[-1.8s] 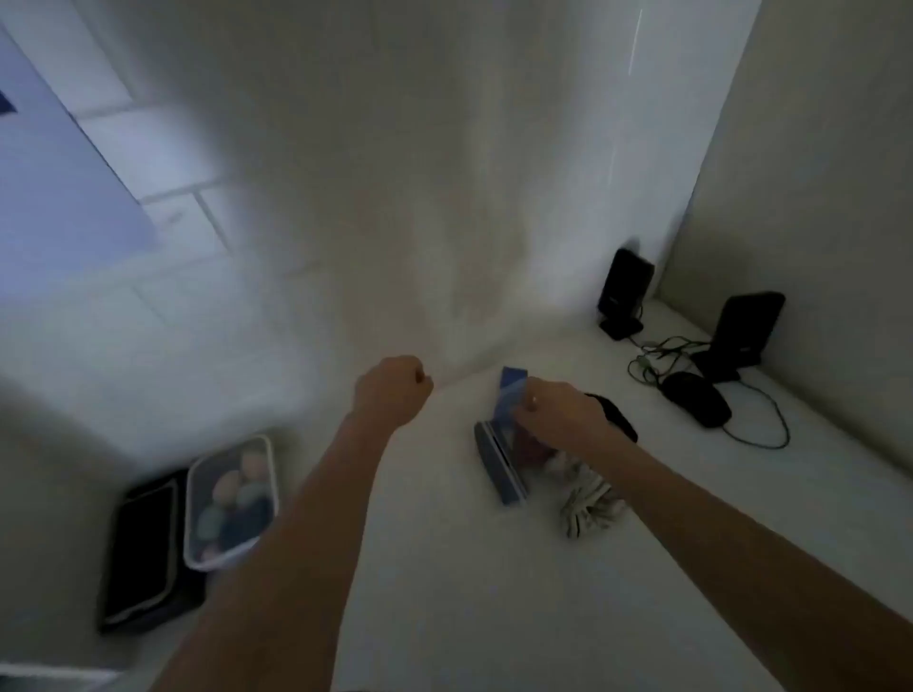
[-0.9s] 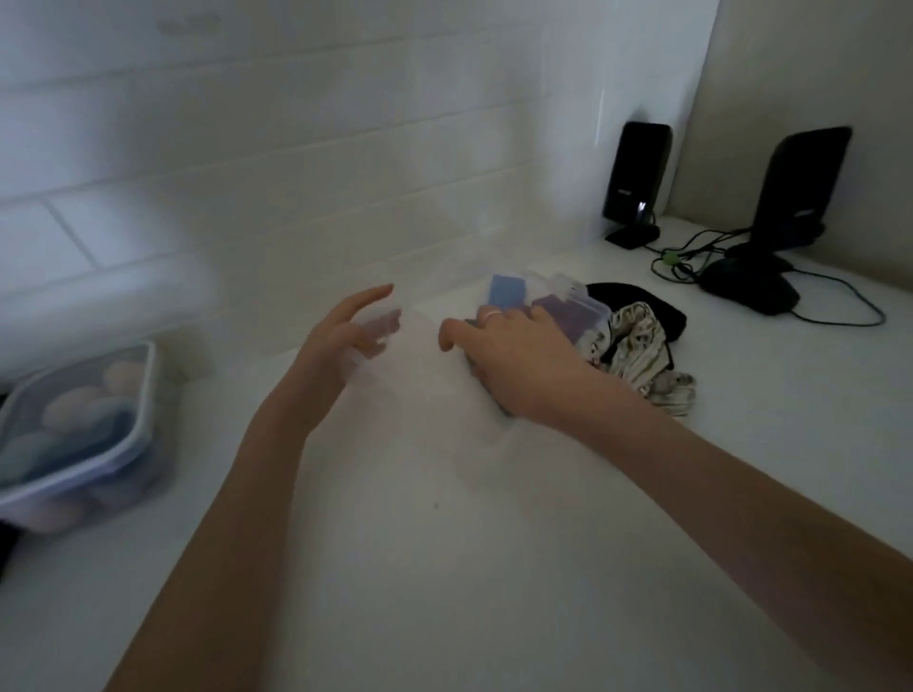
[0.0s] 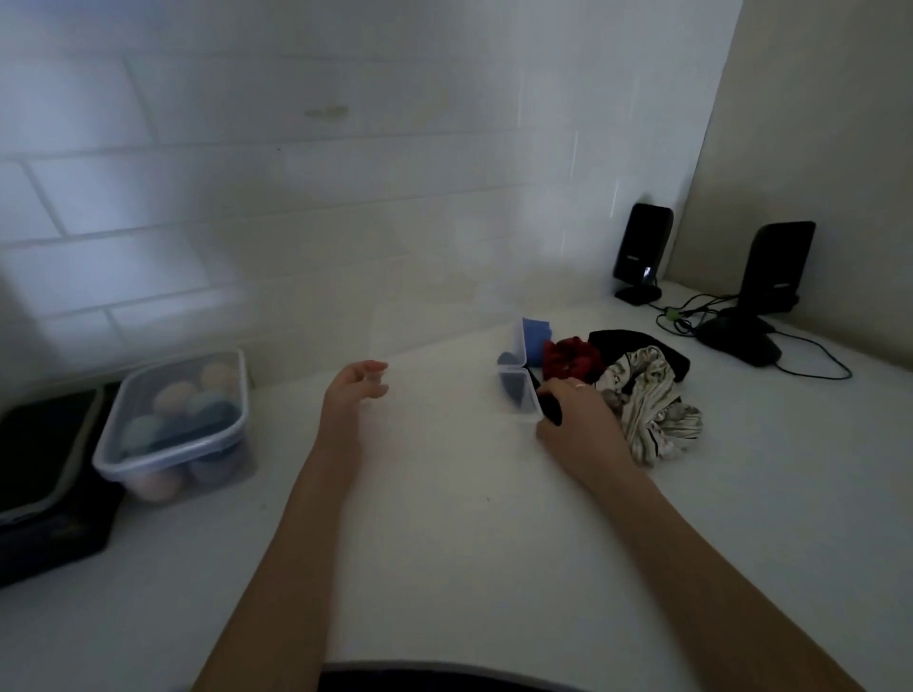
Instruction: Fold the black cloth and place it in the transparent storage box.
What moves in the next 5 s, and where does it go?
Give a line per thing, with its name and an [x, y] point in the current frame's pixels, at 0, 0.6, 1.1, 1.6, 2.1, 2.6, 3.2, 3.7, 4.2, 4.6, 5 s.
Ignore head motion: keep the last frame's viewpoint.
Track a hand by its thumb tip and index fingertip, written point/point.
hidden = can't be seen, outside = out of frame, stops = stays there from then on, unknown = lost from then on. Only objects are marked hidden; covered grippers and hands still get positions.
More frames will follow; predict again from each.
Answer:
transparent storage box with hinged lid: [449, 388] [510, 418] stops
black cloth band: [531, 391] [518, 370] [504, 359] [486, 336] [486, 327] [466, 332] [482, 335] [475, 368] [444, 431] stops
left hand: [385, 395]/[388, 369] [442, 407]/[434, 393] [502, 348]/[507, 341] [491, 345]/[484, 335] [468, 342]/[449, 333] [466, 349]/[461, 321] [474, 328]/[480, 329] [480, 345]/[461, 345] [451, 404]/[453, 398] [442, 401]/[440, 395] [447, 412]/[434, 412]
right hand: [541, 411]/[539, 397] [506, 305]/[518, 297] [513, 290]/[507, 300] [489, 340]/[494, 326] [483, 346]/[477, 329] [470, 337]/[468, 338] [474, 330]/[482, 307] [476, 344]/[499, 337] [454, 425]/[451, 414] [444, 427]/[449, 414] [448, 439]/[439, 419]

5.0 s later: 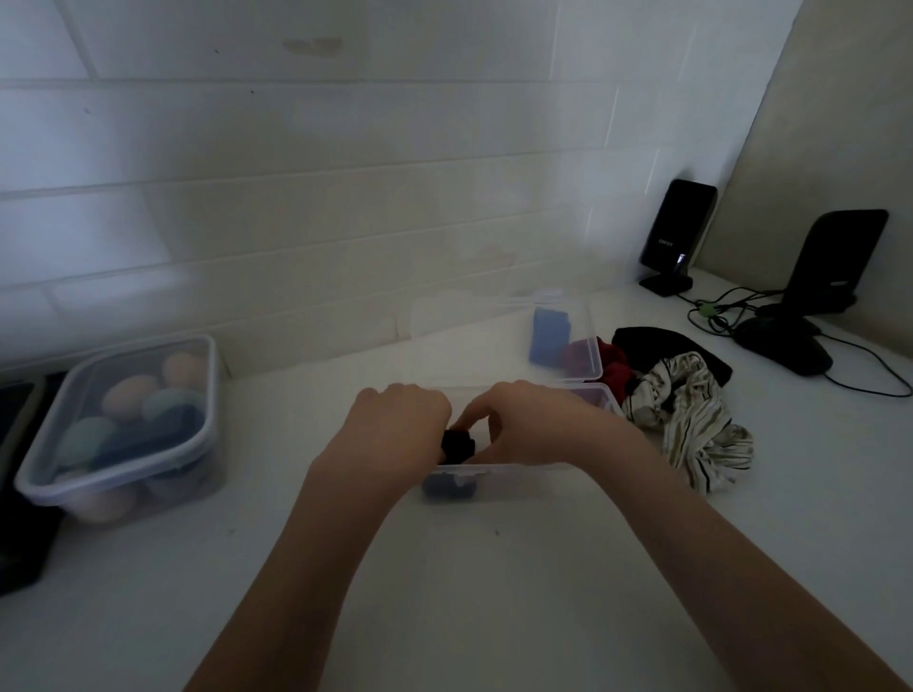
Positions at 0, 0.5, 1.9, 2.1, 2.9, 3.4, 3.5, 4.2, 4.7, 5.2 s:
black cloth band: [671, 345] [671, 345] [595, 309] [522, 346] [480, 350] [482, 370] [482, 370] [487, 375] [492, 354] [492, 405]
left hand: [452, 424]/[436, 421] [461, 431]/[439, 421] [557, 391]/[518, 308] [532, 357]/[502, 296] [499, 361]/[499, 320] [475, 340]/[510, 331] [477, 339]/[511, 330] [499, 390]/[478, 305] [496, 381]/[485, 334] [427, 366]/[484, 337]
right hand: [452, 456]/[442, 430] [458, 462]/[435, 426] [598, 236]/[600, 242] [520, 287]/[508, 276] [479, 347]/[479, 303] [493, 349]/[480, 342] [490, 352]/[475, 348] [476, 349]/[475, 316] [507, 291]/[492, 329] [493, 399]/[484, 381]

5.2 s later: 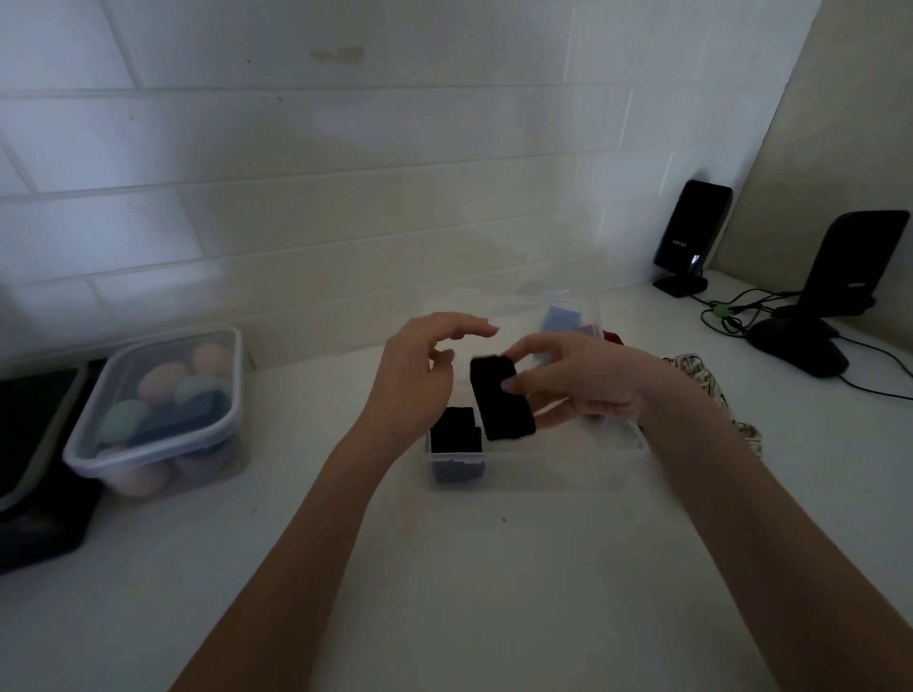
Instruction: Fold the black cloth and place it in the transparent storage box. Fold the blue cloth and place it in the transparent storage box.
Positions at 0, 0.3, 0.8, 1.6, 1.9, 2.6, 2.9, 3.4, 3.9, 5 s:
black cloth band: [501, 397] [505, 436] [495, 439] stops
black cloth band: hidden hidden [636, 387] [636, 387] [636, 387] [636, 387] [637, 393] [635, 331] [620, 301] [493, 307]
black-and-white striped cloth: [710, 395] [710, 395] [710, 395] [710, 395] [710, 395] [710, 395] [710, 395] [703, 442] [727, 447] [727, 447]
left hand: [439, 359]/[495, 330] [446, 367]/[461, 373] [458, 389]/[480, 393] [474, 412]/[488, 407] [472, 410]/[481, 413] [449, 391]/[476, 400] [446, 382]/[473, 397] [453, 383]/[480, 397] [490, 372]/[510, 355] [454, 316]/[462, 332]
right hand: [502, 391]/[494, 374] [511, 425]/[506, 406] [515, 413]/[521, 406] [495, 436]/[482, 406] [487, 439]/[469, 417] [632, 355]/[630, 342] [624, 419]/[617, 389] [610, 327]/[620, 298] [588, 264]/[625, 272] [487, 330]/[485, 308]

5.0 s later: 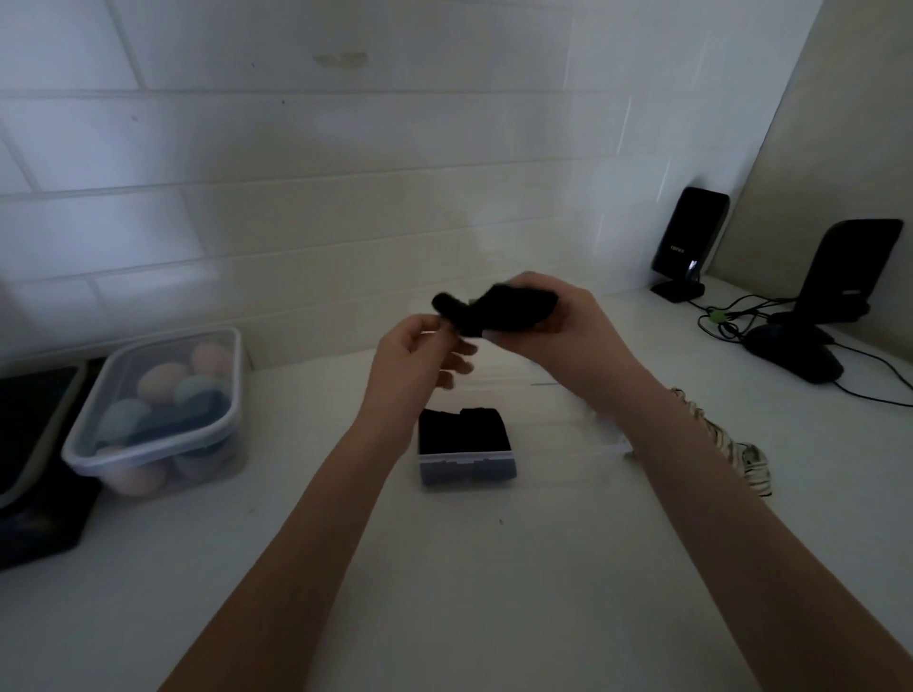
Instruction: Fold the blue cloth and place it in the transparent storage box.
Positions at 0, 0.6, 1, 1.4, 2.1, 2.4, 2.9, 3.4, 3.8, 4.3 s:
black cloth band: [492, 310] [448, 333] [475, 328] [488, 334] [484, 352] [507, 324] [503, 344] [541, 431] [534, 441] [534, 448]
left hand: [453, 319]/[462, 334] [448, 320]/[463, 313] [474, 348]/[485, 319] [484, 344]/[505, 329] [486, 361]/[498, 329] [510, 334]/[506, 328] [511, 356]/[499, 356] [502, 367]/[499, 380] [507, 413]/[510, 416] [513, 440]/[517, 422]
right hand: [486, 332]/[484, 310] [458, 377]/[452, 357] [476, 315]/[474, 314] [485, 317]/[499, 309] [483, 333]/[479, 298] [508, 301]/[507, 277] [509, 301]/[507, 293] [524, 401]/[530, 395] [521, 418]/[515, 413] [547, 468]/[513, 438]

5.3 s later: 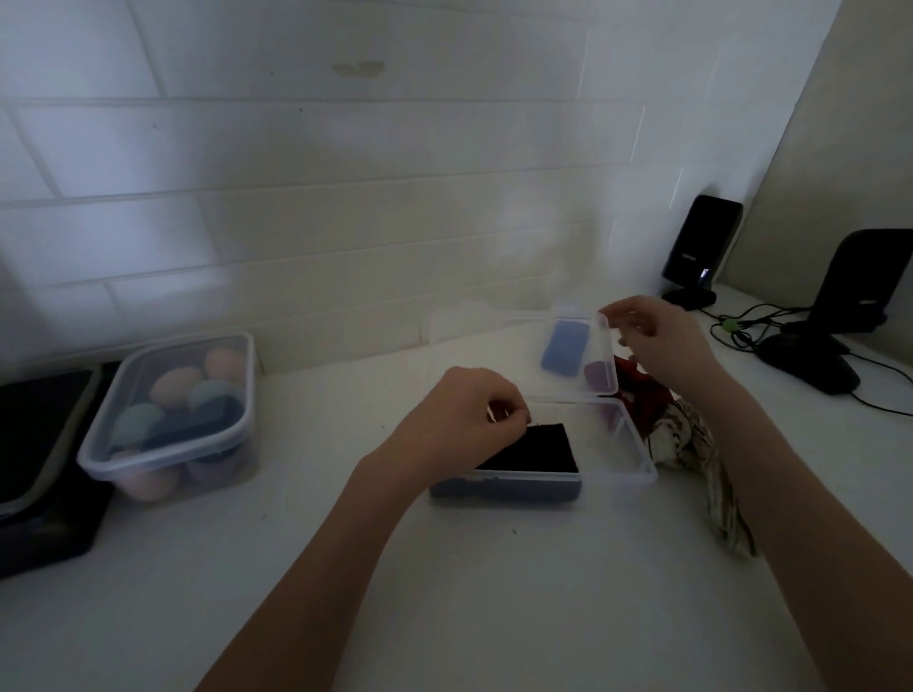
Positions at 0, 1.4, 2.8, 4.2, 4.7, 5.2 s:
blue cloth band: [565, 347] [471, 345] [485, 342] [601, 409] [598, 453] [593, 455]
left hand: [519, 413]/[528, 420] [466, 323]/[501, 339] [479, 348]/[495, 321] [508, 363]/[523, 367] [525, 385]/[524, 393] [520, 388]/[522, 397]
right hand: [625, 327]/[601, 318] [468, 403]/[445, 371] [485, 320]/[494, 331] [580, 373]/[596, 372] [577, 412]/[574, 420] [577, 455]/[555, 424]

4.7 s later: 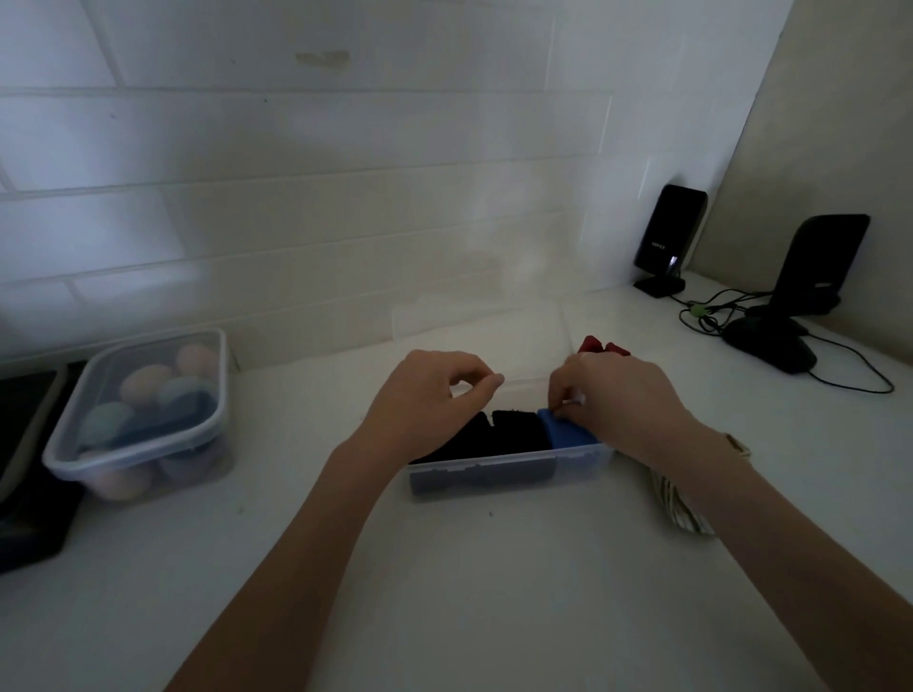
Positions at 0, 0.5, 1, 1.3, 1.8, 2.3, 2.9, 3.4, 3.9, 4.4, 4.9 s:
blue cloth band: [569, 435] [565, 436] [580, 433] [580, 433] [580, 433] [574, 369] [540, 340] [544, 346] [546, 352] [543, 359] [564, 387]
left hand: [498, 371]/[498, 379] [493, 375]/[496, 384] [490, 376]/[496, 384] [491, 377]/[496, 384] [493, 377]/[497, 385] [578, 412]/[566, 379] [496, 322]/[502, 311] [517, 355]/[529, 336] [521, 334]/[545, 333] [531, 364]/[530, 336] [536, 381]/[555, 344]
right hand: [550, 397]/[547, 405] [551, 438]/[530, 409] [583, 337]/[585, 340] [586, 381]/[575, 358] [559, 404]/[550, 396] [554, 335]/[551, 343] [538, 367]/[520, 351] [525, 332]/[520, 295] [520, 348]/[537, 319] [520, 331]/[534, 320] [550, 357]/[533, 341]

